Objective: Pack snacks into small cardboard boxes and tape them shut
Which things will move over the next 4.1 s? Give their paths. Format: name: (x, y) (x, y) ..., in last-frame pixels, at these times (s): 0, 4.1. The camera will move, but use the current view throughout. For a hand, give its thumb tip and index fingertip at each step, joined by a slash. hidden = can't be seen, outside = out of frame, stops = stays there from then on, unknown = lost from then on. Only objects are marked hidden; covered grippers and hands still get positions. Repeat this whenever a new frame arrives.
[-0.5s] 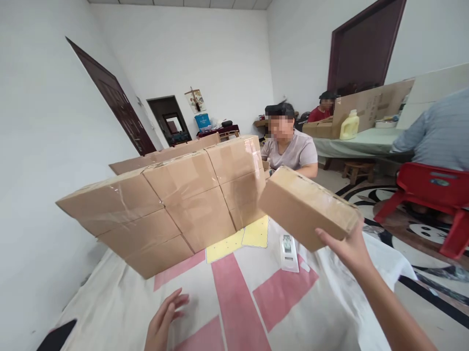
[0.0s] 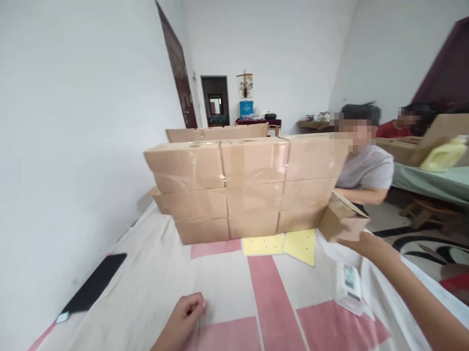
small taped cardboard box: (343, 218) (324, 222)
right hand: (333, 234)/(349, 236) (273, 273)/(263, 267)

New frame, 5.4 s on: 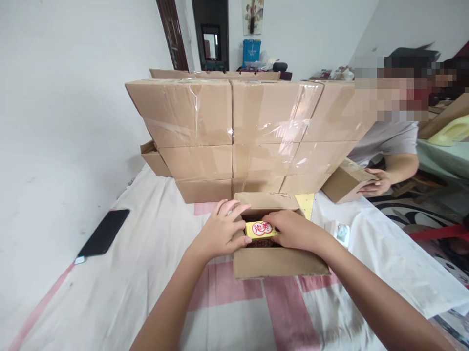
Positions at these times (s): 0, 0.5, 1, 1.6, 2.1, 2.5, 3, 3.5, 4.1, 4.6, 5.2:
small cardboard box with flaps: (276, 242) (274, 245) (272, 244) (270, 245) (265, 246) (268, 250) (267, 252) (270, 249) (265, 248) (266, 250) (270, 247)
yellow snack box: (264, 230) (264, 231) (264, 229) (272, 229) (269, 237) (269, 239) (270, 239) (265, 237) (264, 235) (266, 234) (269, 230)
left hand: (253, 240)/(245, 234) (239, 235)/(243, 235) (238, 225)/(247, 235) (243, 222)/(250, 213) (244, 236)/(252, 227) (249, 239)/(254, 232) (245, 239)/(253, 232) (240, 238)/(249, 233) (241, 236)/(248, 232) (245, 237)/(250, 231) (248, 222)/(251, 217)
right hand: (275, 234)/(272, 234) (275, 236)/(267, 231) (274, 235)/(263, 227) (306, 226)/(296, 219) (304, 237)/(288, 221) (301, 246)/(297, 235) (311, 262)/(306, 248) (320, 265)/(307, 249) (323, 240)/(303, 236) (319, 225)/(300, 217) (317, 231)/(306, 220)

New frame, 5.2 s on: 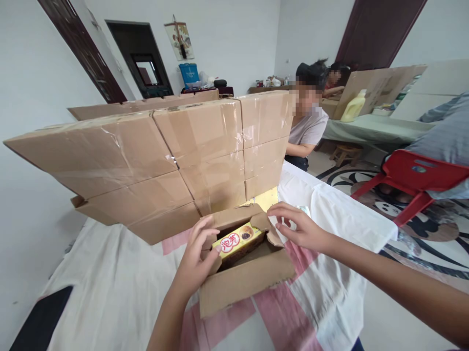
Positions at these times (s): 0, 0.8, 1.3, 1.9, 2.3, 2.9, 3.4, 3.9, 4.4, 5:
small cardboard box with flaps: (243, 257) (237, 245) (245, 244) (271, 224) stops
left hand: (215, 242)/(218, 235) (209, 236)/(209, 225) (220, 253)/(227, 244) (307, 240)/(308, 223) (306, 236)/(304, 221) (317, 223)/(309, 225) (319, 216)/(311, 226) (319, 220)/(313, 229) (315, 224)/(310, 235) (312, 228)/(307, 237)
right hand: (276, 225)/(265, 218) (273, 233)/(276, 211) (286, 228)/(282, 213) (303, 197)/(296, 202) (305, 195)/(296, 202) (307, 195)/(297, 203) (309, 195)/(297, 206) (308, 195)/(297, 205) stops

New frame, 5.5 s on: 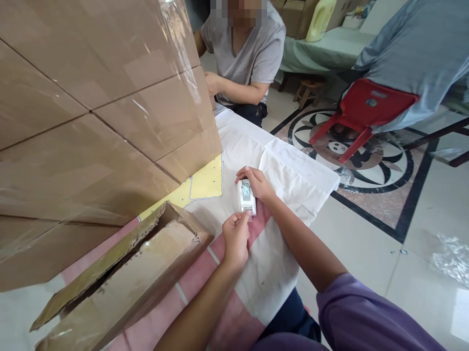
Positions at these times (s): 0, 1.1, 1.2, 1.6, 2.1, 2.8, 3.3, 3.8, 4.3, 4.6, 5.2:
left hand: (250, 211)/(244, 222) (251, 211)/(247, 220) (252, 212)/(248, 220) (253, 212)/(248, 219) (252, 213)/(247, 222) (238, 261)/(241, 257) outside (80, 300)/(96, 296) (95, 299)/(112, 299) (92, 300)/(110, 310) (91, 306)/(104, 318)
right hand: (244, 166)/(237, 178) (244, 165)/(237, 178) (245, 165)/(237, 178) (244, 165)/(237, 177) (244, 165)/(237, 177) (249, 199)/(240, 198) (164, 346)/outside (72, 338)/(82, 342) (105, 265)/(124, 263) (121, 258)/(137, 259) (130, 265)/(141, 264)

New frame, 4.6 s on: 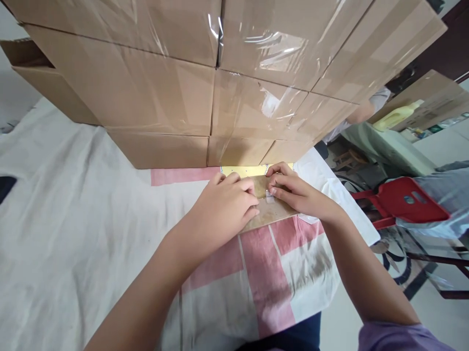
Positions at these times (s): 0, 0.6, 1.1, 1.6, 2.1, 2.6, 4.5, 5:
small cardboard box with flaps: (260, 205) (260, 204) (252, 204) (251, 200) (254, 206) (257, 209) (303, 226) (381, 200)
left hand: (253, 202)/(249, 217) (256, 205)/(248, 219) (267, 215)/(262, 220) (268, 227)/(266, 203) (263, 221)/(267, 204) (263, 222)/(266, 207) unknown
right hand: (271, 188)/(270, 196) (267, 197)/(270, 201) (266, 197)/(269, 192) (268, 192)/(265, 178) (269, 196)/(268, 181) (277, 203)/(271, 184) (321, 268)/(326, 216) (384, 213)/(397, 209)

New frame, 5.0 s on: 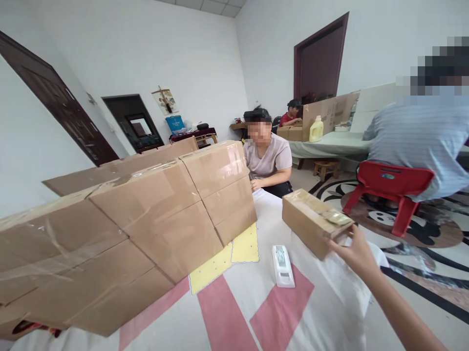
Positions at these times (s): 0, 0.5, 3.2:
small cardboard box with flaps: (315, 222) (260, 211) hidden
small open cardboard box: outside outside (6, 288)
red snack packet: (28, 329) (28, 329) (34, 305)
right hand: (327, 233)/(339, 218) (244, 228)/(250, 230) (29, 341)/(36, 313)

